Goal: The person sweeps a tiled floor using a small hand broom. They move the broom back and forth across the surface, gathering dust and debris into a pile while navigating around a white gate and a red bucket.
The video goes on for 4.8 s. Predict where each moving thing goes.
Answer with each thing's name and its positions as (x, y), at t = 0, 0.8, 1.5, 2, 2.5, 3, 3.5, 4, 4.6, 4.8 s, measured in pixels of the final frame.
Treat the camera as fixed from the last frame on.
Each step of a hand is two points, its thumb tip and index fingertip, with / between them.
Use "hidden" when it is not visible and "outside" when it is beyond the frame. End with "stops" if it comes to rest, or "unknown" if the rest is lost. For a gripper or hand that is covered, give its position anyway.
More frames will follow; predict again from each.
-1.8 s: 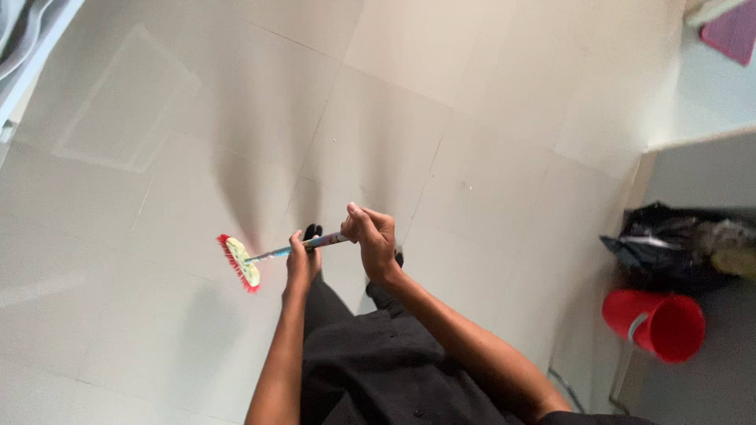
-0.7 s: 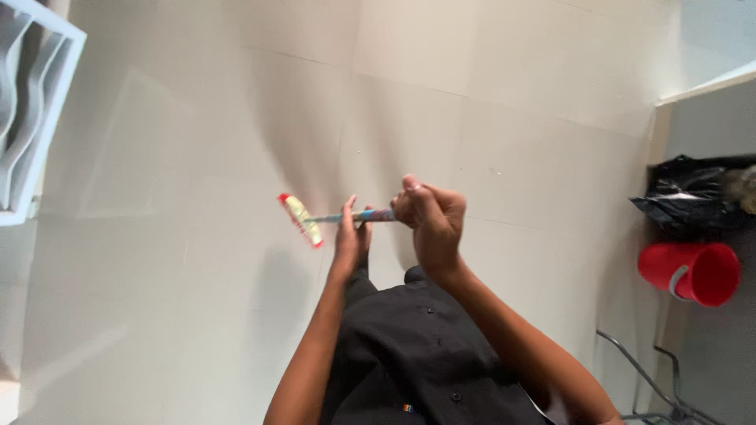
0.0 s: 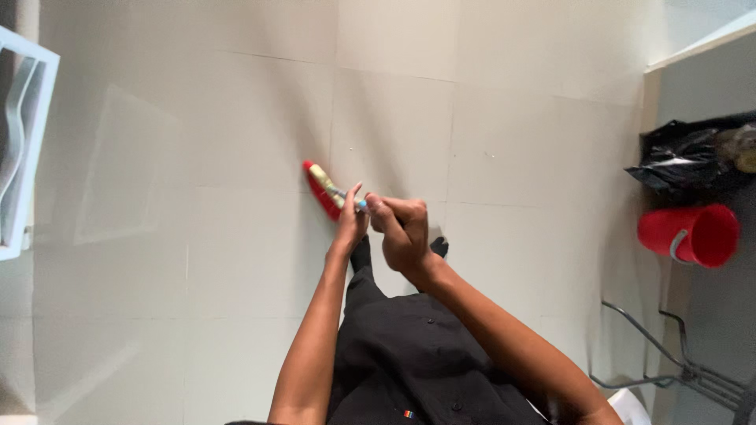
broom with red bristles and patterned handle: (343, 197) (261, 199) (145, 218) (150, 256) (155, 216) (162, 181) (126, 202) (158, 166) (117, 140) (97, 155)
left hand: (371, 198)/(360, 184) (315, 204)/(306, 189) (214, 217)/(209, 203) (210, 255)/(203, 245) (217, 227)/(220, 219) (217, 210)/(227, 201) (181, 228)/(191, 196) (219, 194)/(221, 178) (195, 165)/(192, 154) (179, 170)/(167, 152)
right hand: (377, 197)/(372, 225) (303, 219)/(299, 260) (162, 204)/(168, 242) (165, 253)/(174, 273) (148, 225)/(147, 255) (120, 209)/(114, 240) (172, 203)/(161, 236) (138, 185)/(129, 217) (104, 131)/(105, 173) (112, 115)/(114, 155)

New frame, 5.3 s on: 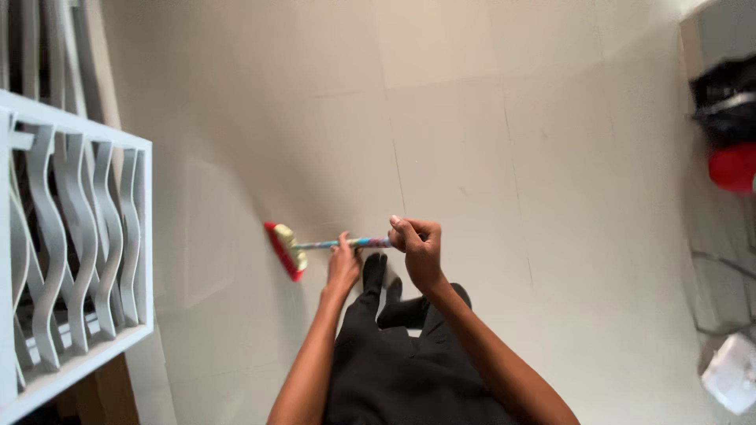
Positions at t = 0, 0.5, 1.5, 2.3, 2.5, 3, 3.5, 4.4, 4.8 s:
broom with red bristles and patterned handle: (328, 244) (355, 248) (203, 229) (247, 212) (258, 190) (233, 167) (204, 147) (315, 40) (310, 43)
left hand: (360, 247)/(345, 230) (384, 260)/(376, 243) (266, 228)/(258, 220) (292, 225)/(289, 216) (295, 213)/(297, 206) (273, 194)/(273, 191) (263, 160)/(248, 144) (335, 72)/(332, 73) (332, 64)/(330, 78)
right hand: (397, 219)/(411, 249) (391, 277)/(404, 313) (223, 218)/(241, 257) (267, 209)/(264, 234) (239, 205)/(238, 224) (210, 171)/(203, 196) (249, 103)/(244, 133) outside/(301, 11) outside

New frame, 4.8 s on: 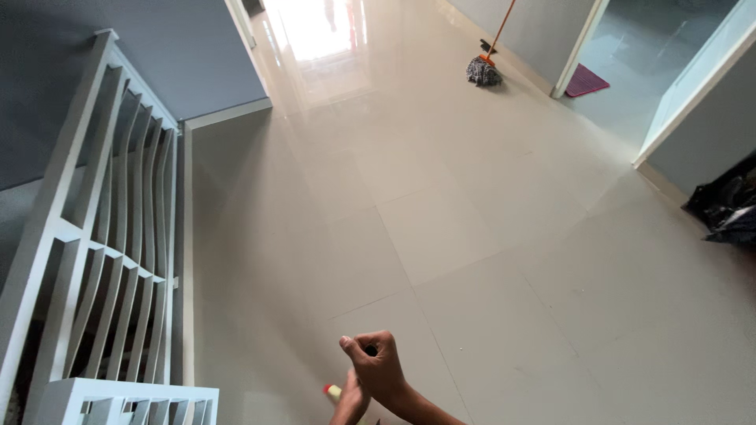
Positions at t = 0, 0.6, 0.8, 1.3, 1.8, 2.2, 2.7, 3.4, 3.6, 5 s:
broom with red bristles and patterned handle: (352, 373) (351, 385) (354, 386) (308, 403) outside outside (343, 399) outside outside outside
left hand: (371, 362)/(370, 369) (376, 370)/(367, 369) (378, 371)/(370, 368) (331, 387)/(320, 392) (318, 411)/(308, 408) (349, 414)/(351, 402) (379, 400)/(377, 385) (312, 423)/(298, 402) outside/(291, 419) outside
right hand: (345, 340)/(369, 367) (354, 350)/(367, 375) (356, 348)/(373, 374) (296, 362)/(314, 387) (289, 390)/(297, 417) (328, 387)/(335, 424) (341, 382)/(353, 417) (282, 394)/outside (285, 392)/outside outside

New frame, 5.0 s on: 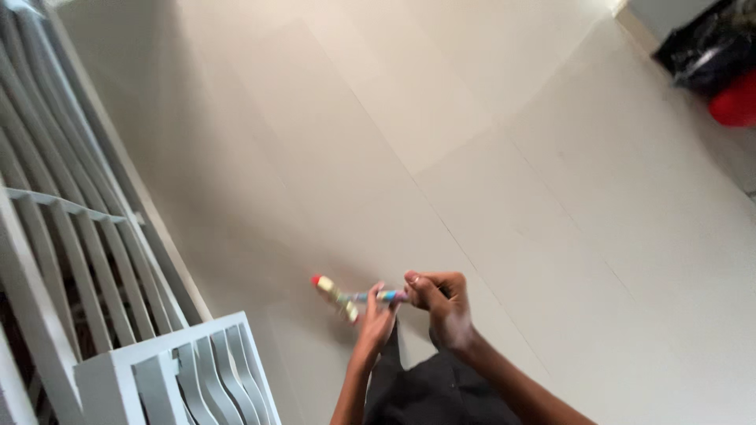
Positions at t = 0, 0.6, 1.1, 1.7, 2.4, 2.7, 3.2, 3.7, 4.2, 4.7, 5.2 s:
broom with red bristles and patterned handle: (364, 296) (352, 284) (373, 290) (358, 412) (361, 423) (369, 379) (423, 333) (443, 316) (418, 316) (479, 288) (539, 292)
left hand: (400, 298)/(380, 284) (380, 273)/(365, 275) (396, 288)/(394, 286) (388, 368)/(371, 364) (378, 381)/(357, 381) (390, 346)/(376, 342) (445, 325)/(437, 310) (465, 319)/(457, 299) (429, 313)/(417, 299) (482, 307)/(482, 281) (427, 323)/(427, 317)
right hand: (415, 277)/(424, 308) (387, 253)/(389, 269) (396, 300)/(403, 324) (373, 364)/(400, 391) (382, 377)/(407, 394) (408, 346)/(429, 374) (468, 350)/(466, 373) (500, 349)/(504, 386) (507, 313)/(506, 346) (512, 313)/(514, 343) (617, 319)/(597, 362)

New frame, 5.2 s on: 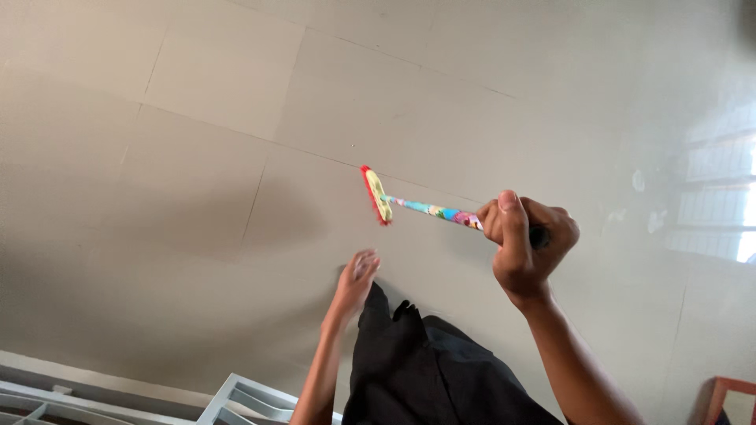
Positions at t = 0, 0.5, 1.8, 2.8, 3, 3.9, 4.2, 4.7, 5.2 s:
broom with red bristles and patterned handle: (425, 209) (405, 193) (447, 158) (449, 199) (431, 181) (519, 189) (514, 197) (498, 149) (524, 163)
left hand: (376, 262)/(374, 253) (308, 227)/(310, 221) (463, 107)/(458, 118) (474, 138)/(459, 168) (462, 126)/(436, 157) (520, 128)/(519, 160) (529, 151)/(522, 184) (587, 133)/(561, 172) (689, 89)/(655, 139)
right hand: (512, 191)/(515, 247) (454, 165)/(441, 198) (429, 180)/(428, 176) (432, 211)/(432, 212) (403, 196)/(407, 203) (506, 201)/(503, 198) (490, 202)/(485, 203) (464, 173)/(461, 171) (536, 161)/(536, 155)

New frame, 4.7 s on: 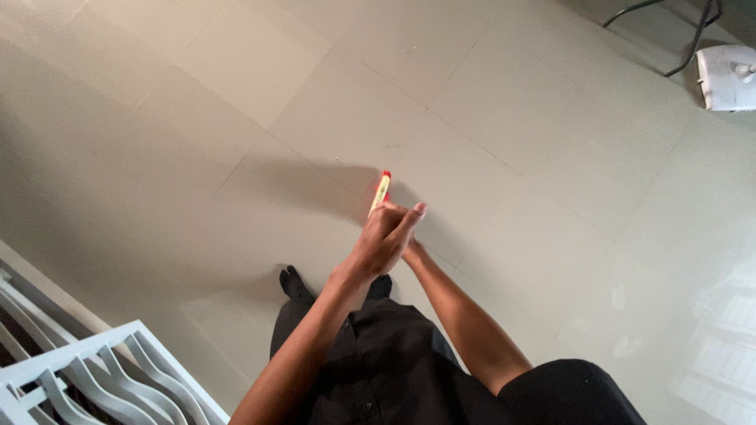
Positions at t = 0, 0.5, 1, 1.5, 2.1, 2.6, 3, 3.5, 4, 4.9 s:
broom with red bristles and patterned handle: (379, 201) (411, 221) (441, 239) (425, 182) (431, 53) (483, 52) (474, 8) outside (506, 17) outside
left hand: (421, 204)/(393, 237) (492, 183)/(460, 226) (432, 195)/(415, 226) (459, 169)/(427, 202) (445, 6)/(425, 60) outside/(464, 8) outside outside outside outside
right hand: (370, 217)/(370, 214) (437, 221)/(441, 215) (429, 240)/(433, 228) (393, 214)/(396, 211) (403, 109)/(415, 109) (481, 88)/(475, 88) (440, 64)/(440, 67) (462, 27)/(467, 26) (487, 58)/(483, 59) outside

